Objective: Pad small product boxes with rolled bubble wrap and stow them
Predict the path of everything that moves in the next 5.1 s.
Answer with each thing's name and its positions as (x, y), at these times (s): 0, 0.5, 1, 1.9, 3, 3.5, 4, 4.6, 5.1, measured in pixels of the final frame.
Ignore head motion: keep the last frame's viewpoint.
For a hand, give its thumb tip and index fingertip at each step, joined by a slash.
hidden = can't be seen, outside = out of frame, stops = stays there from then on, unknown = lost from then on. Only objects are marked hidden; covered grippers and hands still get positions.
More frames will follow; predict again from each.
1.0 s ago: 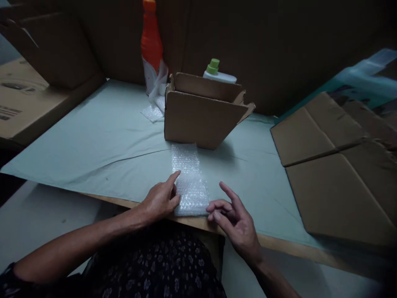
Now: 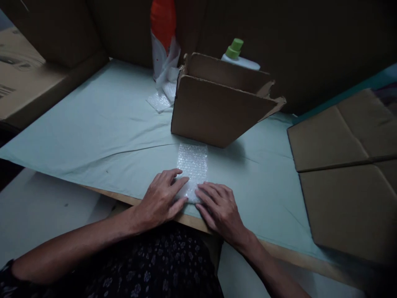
bubble wrap strip: (192, 175) (195, 174) (192, 184) (280, 80) (256, 98) (294, 110) (83, 49) hidden hidden
cardboard box with white carton: (218, 105) (218, 105) (218, 105) (218, 105) (218, 109) (250, 127) (69, 97) (7, 67) (14, 55)
left hand: (183, 196)/(188, 181) (185, 175)/(186, 163) (188, 181)/(183, 160) (193, 86)/(203, 80) (181, 114)/(173, 90) (204, 145)/(203, 112) (37, 122)/(25, 114) outside (29, 93)/outside
right hand: (200, 204)/(194, 194) (199, 199)/(195, 186) (204, 188)/(199, 181) (296, 69)/(299, 53) (250, 126)/(254, 116) (277, 143)/(276, 142) (102, 89)/(98, 73) (31, 43)/(34, 31) (66, 78)/(69, 75)

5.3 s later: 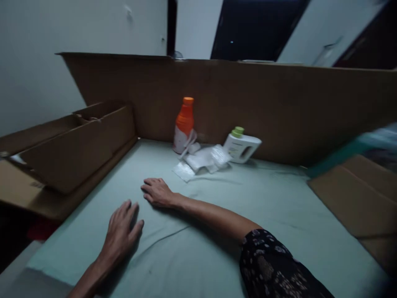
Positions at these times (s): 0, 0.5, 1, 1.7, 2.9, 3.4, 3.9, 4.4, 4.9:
cardboard box with rice cracker bag: (344, 189) (344, 189) (310, 196) (243, 204) (246, 223) (253, 213) (273, 226) (240, 200) (232, 171)
bubble wrap strip: hidden hidden hidden (202, 150) (196, 142) (183, 191) hidden (261, 259) (253, 210)
left hand: (137, 218)/(135, 202) (201, 218)/(195, 207) (206, 218)/(199, 199) (233, 252)/(217, 216) (199, 154)/(200, 153) (170, 197)/(166, 196) outside (214, 235)/(213, 230) (219, 214)/(219, 210)
right hand: (144, 196)/(141, 191) (319, 203)/(316, 191) (351, 207)/(348, 203) (285, 228)/(273, 212) (277, 251)/(269, 240) (285, 243)/(275, 243) outside/(280, 287) (258, 238)/(254, 218) (263, 204)/(257, 196)

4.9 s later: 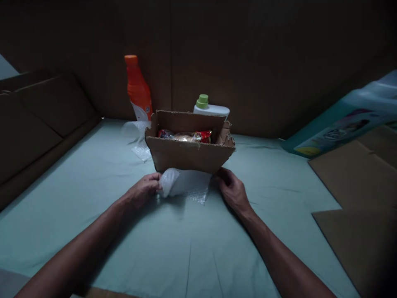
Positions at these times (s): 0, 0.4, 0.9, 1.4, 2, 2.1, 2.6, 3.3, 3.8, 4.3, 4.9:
bubble wrap strip: (184, 184) (167, 240) (156, 293) outside outside outside outside (179, 250) (171, 269) (173, 257) (172, 260)
left hand: (161, 189)/(165, 185) (157, 227)/(168, 221) (165, 246)/(170, 233) outside outside outside outside (160, 261)/(165, 229) (153, 297)/(166, 269) (162, 282)/(169, 253) (165, 270)/(174, 244)
right hand: (217, 176)/(215, 169) (192, 231)/(189, 204) (181, 250)/(192, 259) (198, 194)/(195, 189) (182, 240)/(177, 219) (195, 218)/(191, 202) outside (198, 275)/(200, 250) (186, 294)/(180, 292) (187, 285)/(181, 274) (191, 272)/(186, 260)

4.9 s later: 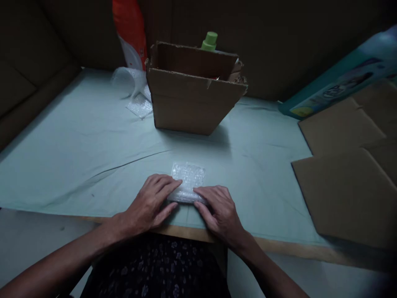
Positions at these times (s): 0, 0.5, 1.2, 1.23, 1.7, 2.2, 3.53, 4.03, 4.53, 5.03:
cardboard box with rice cracker bag: (191, 89) (191, 89) (191, 89) (191, 89) (191, 89) (191, 89) (78, 111) (56, 105) (37, 79) (44, 48)
bubble wrap strip: (187, 184) (183, 178) (203, 208) (203, 205) (295, 37) (225, 92) hidden (66, 122) (33, 86) hidden
left hand: (175, 200)/(182, 180) (168, 186)/(168, 170) (192, 196)/(195, 181) (192, 188)/(196, 167) (169, 94)/(175, 96) (167, 92)/(175, 87) (61, 119)/(59, 110) (80, 153)/(75, 136) (70, 119)/(28, 105) (80, 99)/(56, 93)
right hand: (196, 201)/(192, 192) (192, 189)/(187, 180) (206, 195)/(200, 191) (207, 192)/(203, 190) (329, 25)/(326, 7) (226, 83)/(221, 79) (123, 167)/(111, 149) (118, 152)/(104, 131) (97, 125)/(90, 104) (90, 111)/(86, 93)

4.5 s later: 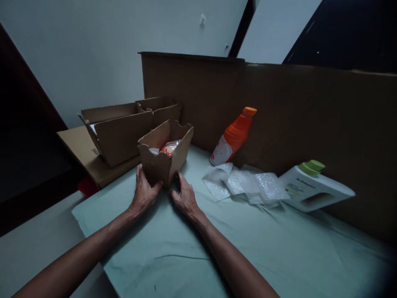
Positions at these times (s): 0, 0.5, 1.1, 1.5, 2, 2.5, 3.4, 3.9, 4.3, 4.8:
cardboard box with rice cracker bag: (165, 155) (174, 135) stops
left hand: (161, 180)/(144, 161) (168, 161)/(156, 151) (169, 160)/(162, 150) (168, 160)/(163, 150) (170, 168)/(168, 162) (227, 233)/(236, 232) (238, 252)/(231, 237) outside/(251, 267) outside (258, 266)/(265, 240)
right hand: (173, 191)/(176, 171) (171, 173)/(175, 159) (170, 166)/(176, 155) (170, 168)/(174, 158) (171, 193)/(172, 182) (252, 231)/(217, 225) unknown

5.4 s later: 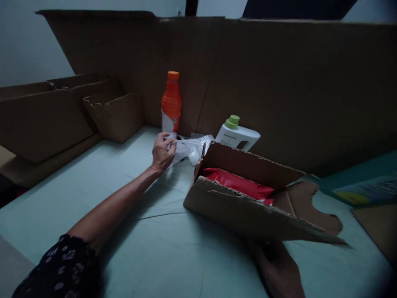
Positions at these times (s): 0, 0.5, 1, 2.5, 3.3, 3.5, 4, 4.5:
bubble wrap strip: (175, 149) (144, 199) outside (152, 292) stops
short bubble wrap strip: (184, 150) (184, 150) (184, 150) (154, 146) (144, 221) (114, 217) (144, 206) (156, 206)
left hand: (175, 143)/(177, 142) (135, 184)/(143, 180) outside (151, 164)/(149, 165) (123, 227)/(126, 235) (94, 223)/(94, 226) (111, 221)/(114, 223) (136, 216)/(144, 220)
right hand: (249, 237)/(254, 235) (250, 239)/(251, 228) outside/(205, 280) (188, 223)/(185, 210) (190, 220)/(186, 210) (170, 223)/(169, 215) (151, 216)/(145, 203) (160, 219)/(168, 196)

